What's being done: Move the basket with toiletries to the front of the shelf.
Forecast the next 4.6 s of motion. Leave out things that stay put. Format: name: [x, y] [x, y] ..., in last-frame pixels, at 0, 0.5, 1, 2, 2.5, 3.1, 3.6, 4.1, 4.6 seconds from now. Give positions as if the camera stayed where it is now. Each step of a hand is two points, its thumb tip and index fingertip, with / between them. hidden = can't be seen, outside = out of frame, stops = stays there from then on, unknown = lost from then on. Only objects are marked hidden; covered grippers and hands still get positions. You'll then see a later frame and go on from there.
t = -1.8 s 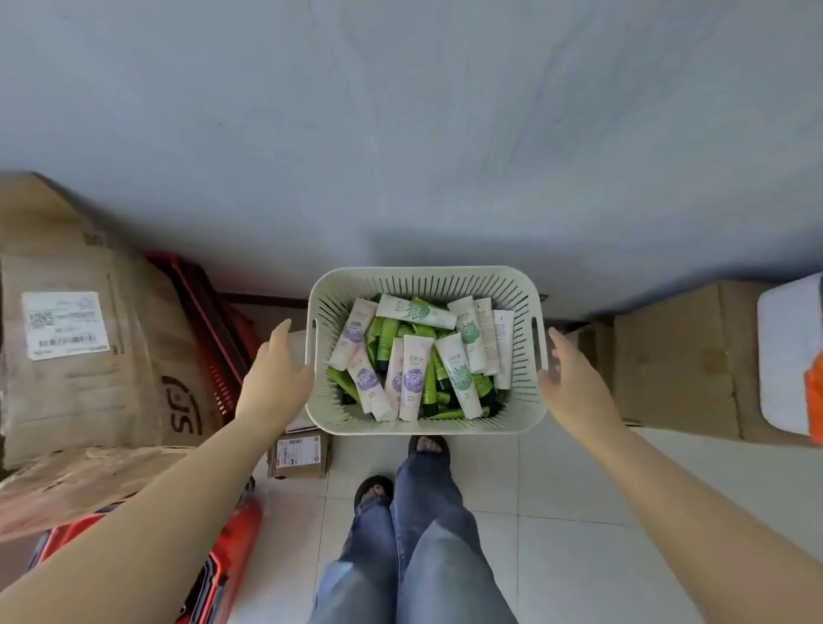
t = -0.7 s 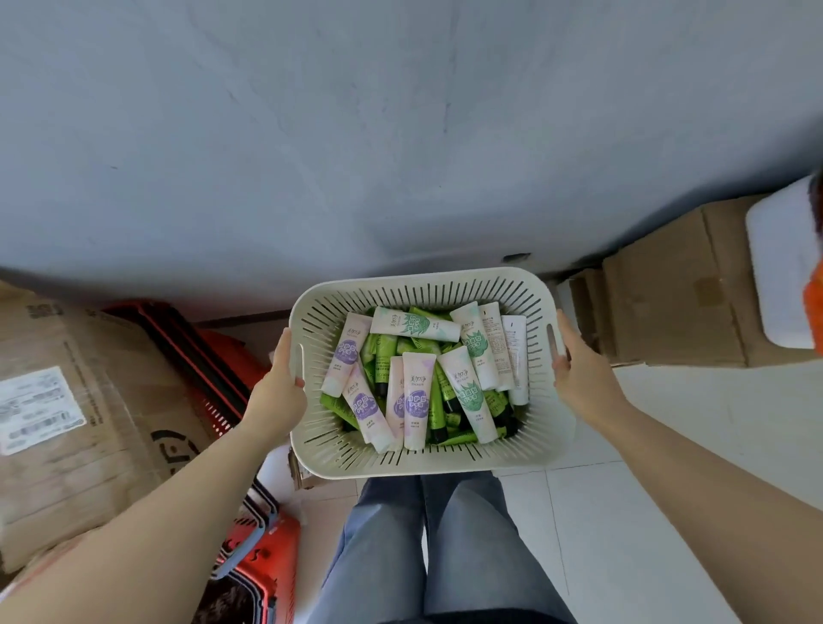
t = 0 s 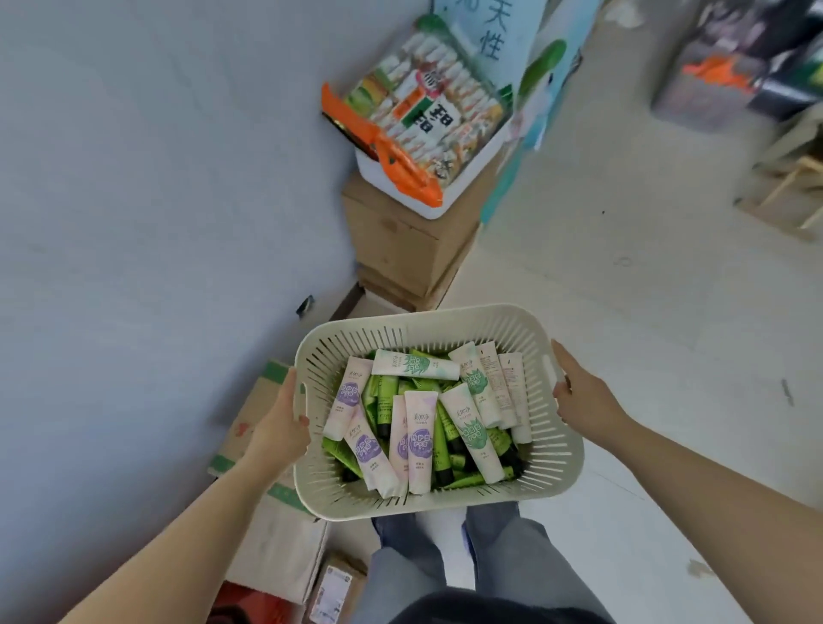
cream slotted plastic basket: [436, 413] [684, 401] outside outside outside outside outside outside outside
pink tube with purple label: [399, 443] [634, 412] [793, 349] outside outside outside outside outside outside
pink tube with purple label: [420, 441] [655, 420] [813, 362] outside outside outside outside outside outside
pink tube with purple label: [347, 398] [610, 350] [798, 283] outside outside outside outside outside outside
pink tube with purple label: [370, 453] [603, 409] [761, 336] outside outside outside outside outside outside
white tube with green label: [415, 365] [682, 347] outside outside outside outside outside outside outside
white tube with green label: [472, 434] [716, 436] outside outside outside outside outside outside outside
white tube with green label: [476, 383] [775, 387] outside outside outside outside outside outside outside
white tube with green label: [498, 383] [779, 399] outside outside outside outside outside outside outside
left hand: [304, 425]/[298, 363] [580, 357]/[571, 299] [789, 273]/[790, 231] outside outside outside outside outside outside
right hand: [559, 383]/[552, 339] outside outside outside outside outside outside outside outside

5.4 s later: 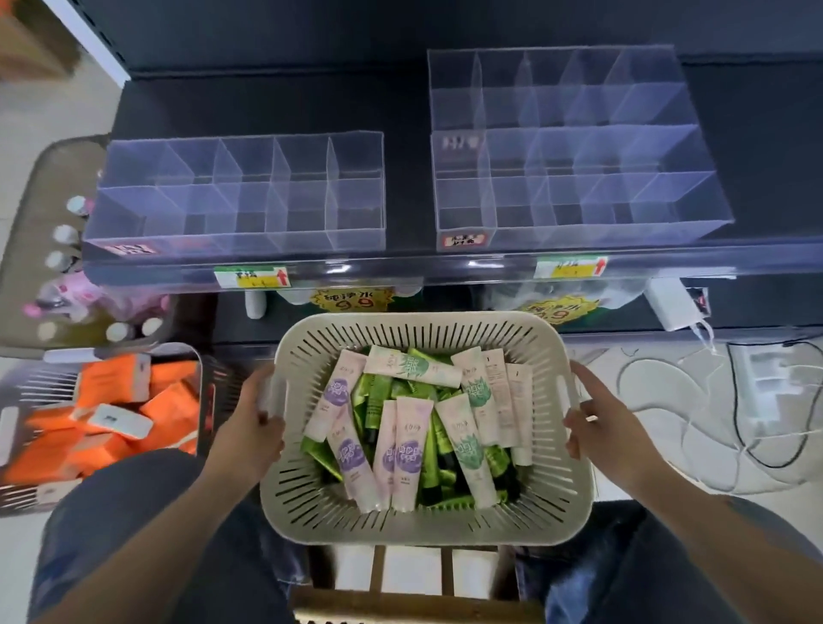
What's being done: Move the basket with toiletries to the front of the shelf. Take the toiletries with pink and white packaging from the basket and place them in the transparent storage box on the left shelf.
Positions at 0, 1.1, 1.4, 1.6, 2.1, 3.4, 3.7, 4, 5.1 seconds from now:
cream slotted plastic basket: [426, 430] [427, 405] [428, 415] stops
pink tube with purple label: [386, 453] [386, 445] [386, 458] [385, 459] [385, 459] [381, 453] [373, 446] [328, 428] [8, 114]
pink tube with purple label: [409, 453] [409, 445] [409, 458] [408, 459] [408, 459] [406, 455] [398, 449] [370, 424] [123, 111]
pink tube with purple label: [352, 459] [355, 442] [354, 449] stops
white tube with green label: [413, 367] [415, 341] stops
white tube with green label: [500, 396] [472, 467] [486, 545] [457, 540] stops
left hand: [275, 424]/[275, 370] [290, 413]/[283, 366] [287, 425]/[281, 375] [313, 427]/[308, 376] [343, 414]/[336, 413] [384, 409]/[384, 407] [369, 403]/[371, 400] [320, 376]/[322, 380] outside
right hand: [573, 411]/[560, 362] [553, 410]/[542, 373] [555, 414]/[556, 371] [512, 427]/[502, 390] [432, 419]/[423, 393] [412, 415]/[410, 418] [405, 408]/[404, 413] [375, 379]/[373, 385] [121, 28]/[101, 40]

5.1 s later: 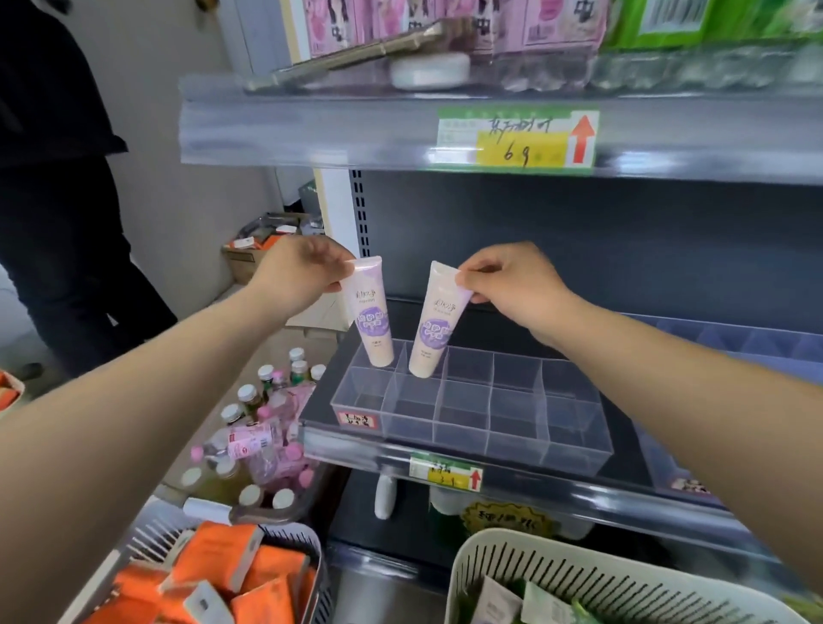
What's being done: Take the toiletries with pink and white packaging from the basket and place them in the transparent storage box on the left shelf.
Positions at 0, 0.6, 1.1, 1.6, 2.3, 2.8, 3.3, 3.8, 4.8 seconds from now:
pink tube with purple label: [370, 313] [371, 328] stops
pink tube with purple label: [438, 322] [416, 335] [411, 338] [420, 342] stops
pink tube with purple label: [495, 607] [495, 607] [495, 607] [495, 607] [495, 607] [495, 607] outside outside outside
left hand: [346, 267]/[352, 267] [357, 288]/[364, 289] [360, 289]/[365, 284] [375, 279]/[379, 249] [540, 456]/[525, 385] [578, 600]/[565, 534] [507, 622]/[498, 606] [503, 602]/[495, 607] [519, 620]/[497, 594]
right hand: [462, 278]/[453, 282] [431, 297]/[421, 300] [422, 297]/[415, 299] [442, 290]/[436, 269] [570, 462]/[568, 385] outside/[601, 554] outside outside outside

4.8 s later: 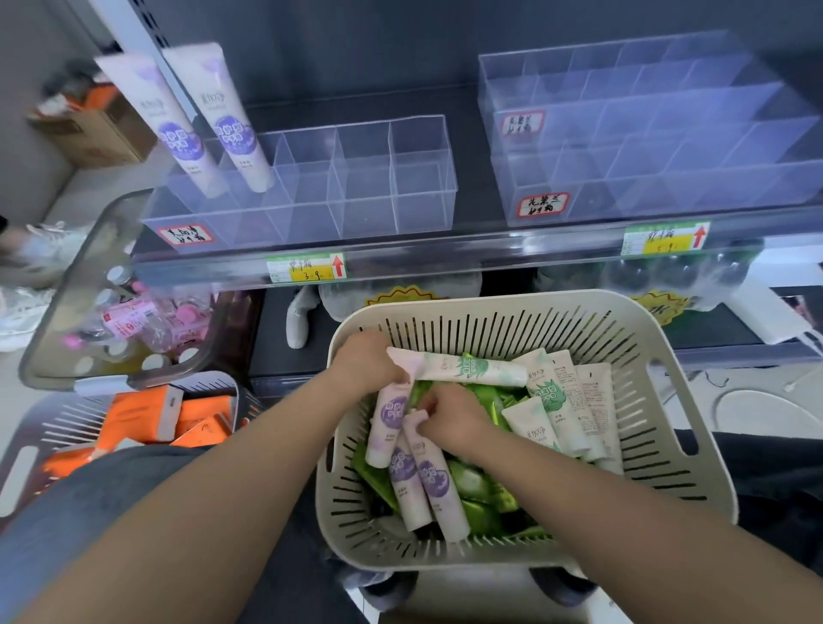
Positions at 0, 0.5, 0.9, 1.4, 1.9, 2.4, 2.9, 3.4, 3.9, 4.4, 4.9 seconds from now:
pink tube with purple label: [391, 414] [391, 372] [354, 318] [301, 165] [280, 71] [306, 117] [309, 128] [306, 123] [302, 116] stops
pink tube with purple label: [435, 477] [445, 429] [404, 348] [348, 137] [339, 18] [346, 88] [353, 106] [358, 109] stops
left hand: [408, 374]/[390, 363] [386, 335]/[383, 333] [333, 270]/[337, 264] [254, 79]/[258, 70] outside [271, 47]/[278, 50] [277, 61]/[284, 56] [267, 43]/[271, 16] [303, 51]/outside [393, 130]/[382, 35] [472, 299]/[471, 218]
right hand: [422, 421]/[419, 418] [439, 376]/[433, 365] [408, 290]/[399, 279] [365, 66]/[354, 34] outside [361, 43]/[347, 23] [363, 60]/[351, 42] [358, 49]/[352, 21] [386, 56]/outside [459, 148]/[453, 49] [533, 303]/[524, 223]

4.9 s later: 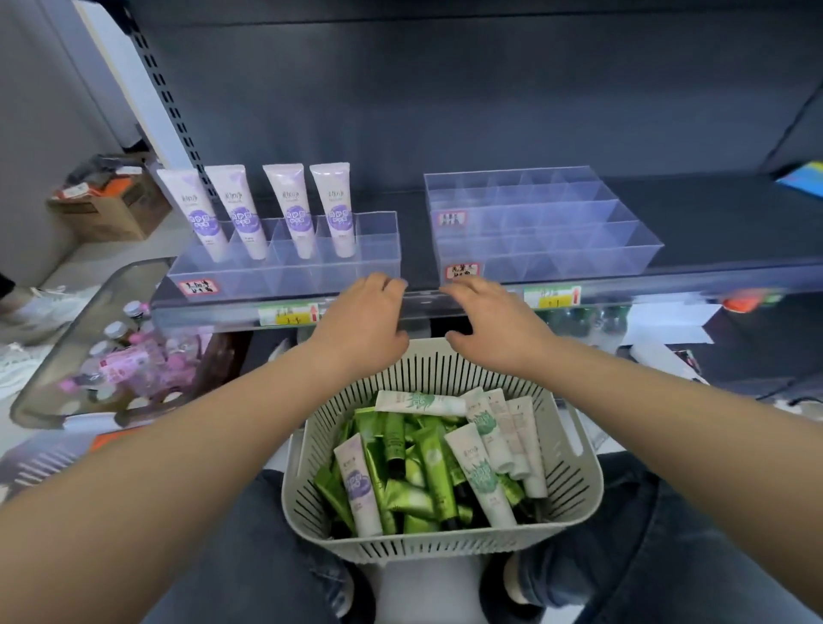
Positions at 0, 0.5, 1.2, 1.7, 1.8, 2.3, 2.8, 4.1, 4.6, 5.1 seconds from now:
white tube with green label: [420, 403] [420, 403] [422, 407] [427, 399] [428, 397] [393, 389] [304, 332] [175, 226] [183, 235] [179, 233]
white tube with green label: [481, 476] [481, 476] [488, 497] [490, 495] [491, 492] [449, 438] [371, 347] [240, 228] [239, 236] [231, 236]
left hand: [405, 327]/[404, 275] [402, 398]/[393, 371] [385, 397]/[378, 407] [398, 389]/[396, 390] [400, 385]/[399, 387] [373, 362]/[373, 362] [283, 290]/[288, 287] [146, 179]/[156, 179] [150, 188]/[169, 188] [148, 187]/[157, 166]
right hand: [445, 330]/[439, 278] [453, 407]/[446, 368] [468, 433]/[465, 433] [460, 427]/[458, 427] [460, 427]/[458, 426] [429, 387]/[429, 387] [348, 292]/[348, 296] [226, 178]/[219, 182] [223, 187]/[218, 191] [225, 182]/[219, 172]

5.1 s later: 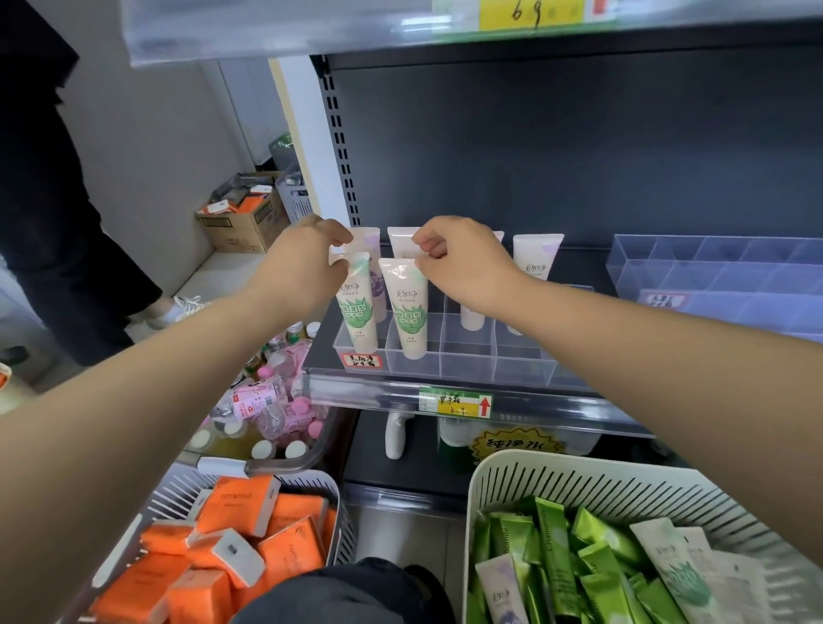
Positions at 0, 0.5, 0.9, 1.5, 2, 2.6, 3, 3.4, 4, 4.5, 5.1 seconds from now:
white tube with green label: [682, 575] [682, 575] [682, 575] [682, 575] [682, 575] [690, 591] [702, 613] [699, 616] [704, 610] [658, 583] [582, 464]
white tube with green label: [712, 573] [712, 573] [712, 573] [712, 573] [712, 573] [712, 573] outside outside outside [742, 608] [666, 469]
left hand: [337, 254]/[346, 228] [416, 255]/[411, 203] [584, 358]/[578, 294] [706, 524]/[680, 463] [683, 552]/[657, 521] [667, 542]/[642, 531] [673, 546]/[646, 538] [661, 543]/[646, 543] [664, 544]/[655, 538] [645, 524]/[639, 508] [553, 389]/[559, 384]
right hand: [423, 255]/[413, 241] [518, 277]/[491, 242] [657, 375]/[625, 332] [763, 539]/[724, 487] [758, 558]/[733, 552] [706, 548]/[687, 533] [700, 554]/[684, 540] [700, 555]/[705, 565] [741, 601]/[732, 582] [736, 539]/[723, 533] [680, 394]/[675, 406]

